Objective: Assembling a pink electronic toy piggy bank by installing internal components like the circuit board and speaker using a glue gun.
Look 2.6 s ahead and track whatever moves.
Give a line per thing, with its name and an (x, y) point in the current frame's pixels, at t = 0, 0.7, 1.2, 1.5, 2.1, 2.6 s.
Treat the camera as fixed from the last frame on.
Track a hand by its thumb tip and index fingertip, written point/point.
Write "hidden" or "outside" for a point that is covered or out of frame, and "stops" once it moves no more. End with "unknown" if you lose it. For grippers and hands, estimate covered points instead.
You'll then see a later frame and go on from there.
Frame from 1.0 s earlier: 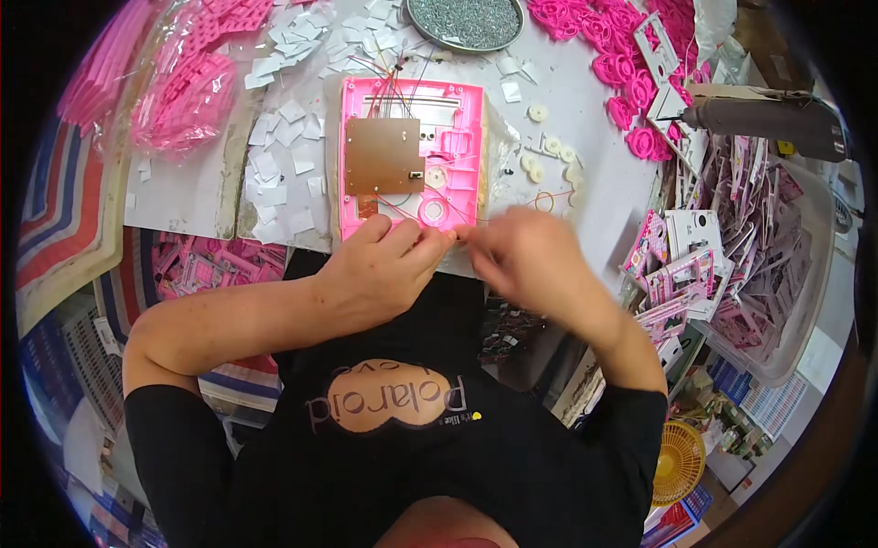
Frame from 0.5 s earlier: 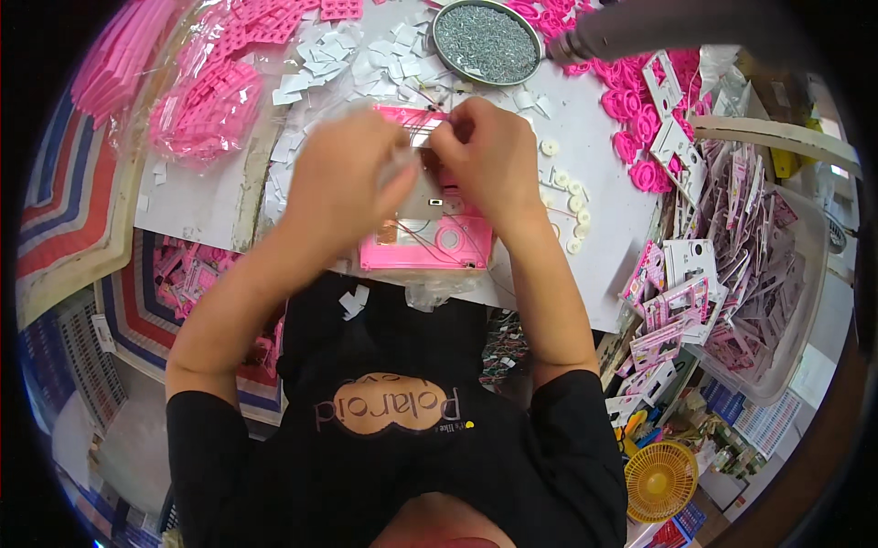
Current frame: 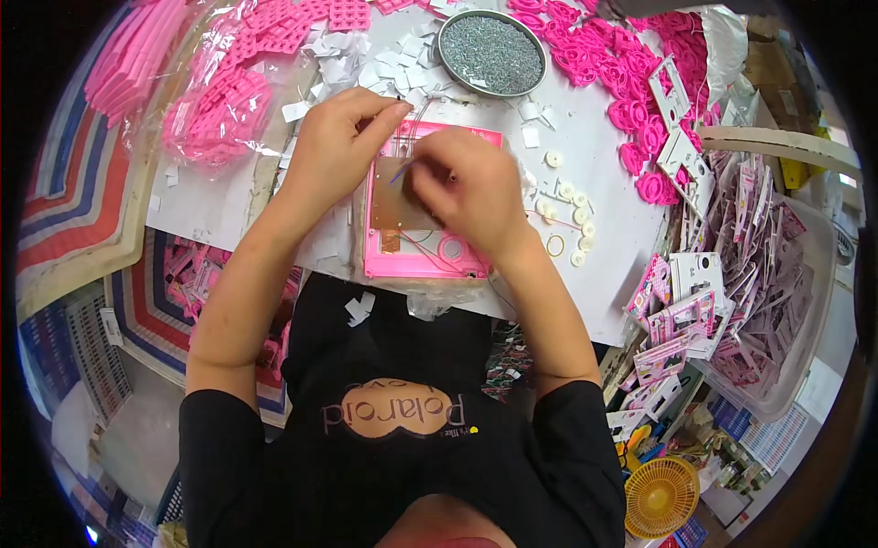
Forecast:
thin circuit board wires: (409, 134) (429, 145) (446, 137) (440, 154) hidden hidden
left hand: (402, 116)/(396, 109) (427, 130)/(428, 123) (431, 138)/(428, 129) (425, 146)/(427, 137) (439, 179)/(443, 171) (432, 149)/(430, 145)
right hand: (421, 169)/(422, 155) (447, 188)/(433, 156) (469, 154)/(473, 149) (457, 208)/(462, 204) (458, 215)/(463, 202) (474, 191)/(475, 183)

